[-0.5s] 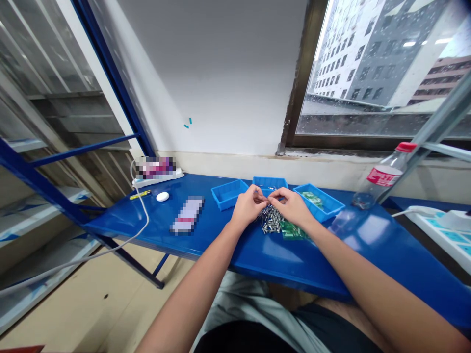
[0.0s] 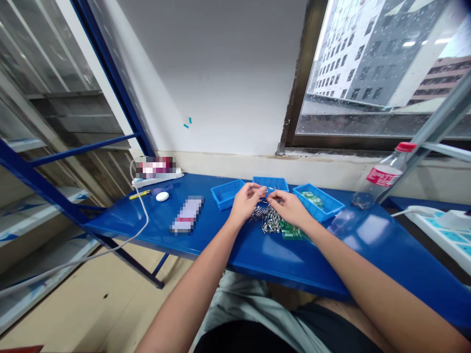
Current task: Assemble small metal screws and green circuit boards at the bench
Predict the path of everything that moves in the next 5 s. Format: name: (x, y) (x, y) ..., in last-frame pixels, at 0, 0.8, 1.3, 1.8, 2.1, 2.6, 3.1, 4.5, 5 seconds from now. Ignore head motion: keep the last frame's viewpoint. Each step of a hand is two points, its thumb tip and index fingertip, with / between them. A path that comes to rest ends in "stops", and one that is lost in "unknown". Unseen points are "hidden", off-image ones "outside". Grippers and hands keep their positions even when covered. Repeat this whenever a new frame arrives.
small metal part with thin leads: (266, 197) (274, 186) hidden hidden hidden hidden hidden hidden hidden
small metal part with thin leads: hidden hidden (265, 202) (267, 195) (266, 197) (270, 195) stops
left hand: (264, 190)/(261, 189) (266, 210)/(270, 207) (264, 203)/(268, 199) (265, 197)/(267, 189) (267, 198)/(264, 189) (269, 196)/(264, 186) (271, 198)/(272, 195) (268, 195)/(268, 194) (264, 195)/(269, 191)
right hand: (268, 200)/(267, 202) (276, 187)/(277, 196) (274, 191)/(274, 196) (271, 196)/(268, 194) (271, 200)/(267, 198) (273, 202)/(266, 188) (272, 198)/(270, 197) (268, 199)/(265, 200) (272, 193)/(270, 193)

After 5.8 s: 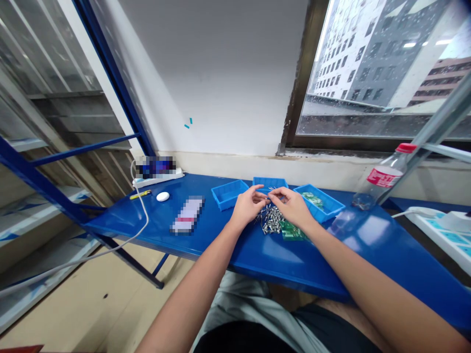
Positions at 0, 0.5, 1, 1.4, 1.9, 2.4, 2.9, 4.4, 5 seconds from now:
small metal part with thin leads: (267, 197) (269, 195) (272, 187) hidden hidden hidden hidden hidden hidden
small metal part with thin leads: hidden hidden hidden hidden (267, 207) (265, 200) stops
left hand: (269, 201)/(266, 187) (269, 196)/(268, 193) (268, 196)/(269, 196) (269, 210)/(272, 207) (264, 211)/(271, 206) (263, 204)/(269, 196) (266, 198)/(266, 192) (266, 199)/(264, 186) (267, 201)/(271, 195)

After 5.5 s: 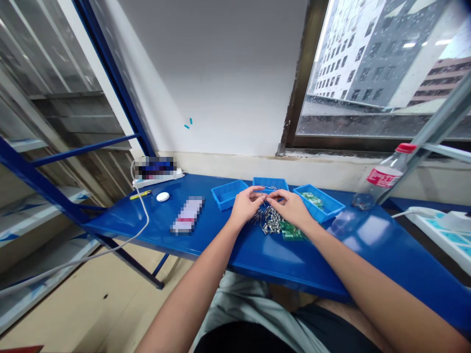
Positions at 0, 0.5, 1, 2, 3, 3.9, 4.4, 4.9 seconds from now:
small metal part with thin leads: hidden hidden hidden (266, 207) (266, 198) stops
left hand: (267, 198)/(266, 189) (269, 204)/(269, 187) (270, 198)/(264, 184) (264, 209)/(269, 205) (266, 199)/(266, 192) (268, 198)/(270, 196) (269, 199)/(266, 195) (267, 200)/(266, 189)
right hand: (269, 200)/(267, 198) (273, 200)/(271, 200) (268, 201)/(266, 201) (283, 182)/(284, 190) (270, 201)/(266, 199) (270, 197)/(270, 192) (273, 198)/(271, 197) (273, 203)/(267, 194)

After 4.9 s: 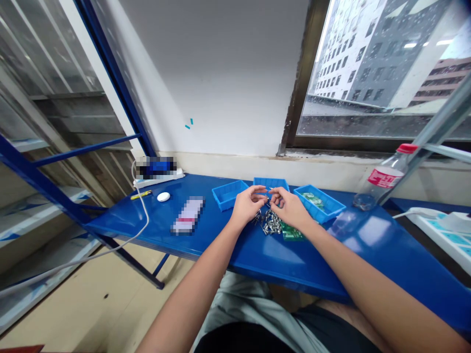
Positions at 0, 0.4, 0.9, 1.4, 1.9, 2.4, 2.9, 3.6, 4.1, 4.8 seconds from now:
small metal part with thin leads: (269, 198) (273, 196) (267, 200) (270, 203) (268, 197) (272, 190) (274, 188) hidden hidden hidden
left hand: (267, 200)/(267, 189) (273, 199)/(272, 198) (267, 204)/(268, 190) (271, 208)/(274, 189) (269, 195)/(266, 187) (269, 200)/(272, 200) (270, 212)/(272, 206) (271, 212)/(273, 211) (269, 213)/(272, 212) (263, 204)/(269, 199)
right hand: (273, 204)/(268, 194) (274, 201)/(271, 199) (269, 201)/(269, 202) (274, 205)/(274, 205) (269, 200)/(266, 201) (272, 193)/(273, 197) (276, 187)/(281, 198) (273, 192)/(276, 200) stops

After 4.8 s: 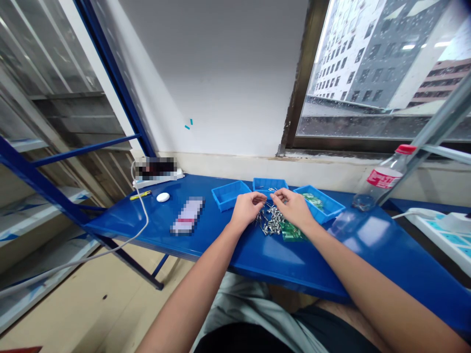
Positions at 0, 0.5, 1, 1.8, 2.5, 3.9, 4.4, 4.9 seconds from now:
small metal part with thin leads: (266, 200) (266, 199) (266, 200) (262, 198) (264, 199) (266, 199) (268, 198) (273, 191)
left hand: (263, 204)/(269, 200) (264, 200)/(268, 193) (265, 200)/(268, 194) (262, 196)/(266, 194) (262, 198)/(267, 195) (268, 202)/(264, 200) (268, 196)/(265, 190) (266, 196)/(268, 197)
right hand: (272, 196)/(273, 200) (268, 202)/(268, 200) (267, 202)/(269, 201) (260, 220)/(261, 218) (266, 217)/(264, 218) (268, 199)/(268, 199) (266, 202)/(264, 203) (271, 193)/(271, 195)

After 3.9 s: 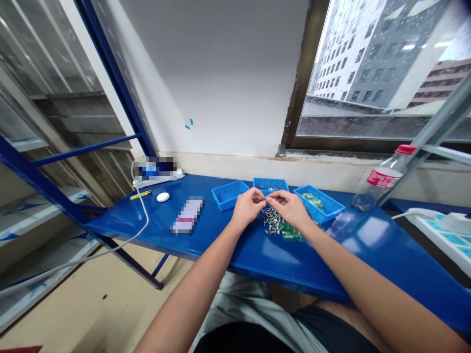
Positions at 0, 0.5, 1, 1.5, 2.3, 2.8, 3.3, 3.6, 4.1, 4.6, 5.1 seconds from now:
small metal part with thin leads: (266, 199) (268, 198) (273, 191) (273, 190) hidden hidden hidden hidden hidden hidden hidden
left hand: (268, 202)/(264, 200) (268, 196)/(265, 191) (266, 197)/(268, 197) (265, 210)/(271, 205) (263, 202)/(270, 190) (268, 200)/(269, 189) (270, 200)/(270, 194) (268, 204)/(265, 185) (268, 197)/(262, 184) (268, 202)/(267, 191) (268, 197)/(270, 196)
right hand: (269, 199)/(268, 199) (266, 202)/(264, 203) (272, 193)/(271, 195) (275, 189)/(274, 199) (267, 205)/(263, 201) (275, 201)/(268, 189) (270, 204)/(266, 200) (269, 201)/(268, 201) (269, 200)/(267, 202) (269, 198)/(268, 195) (270, 201)/(269, 200)

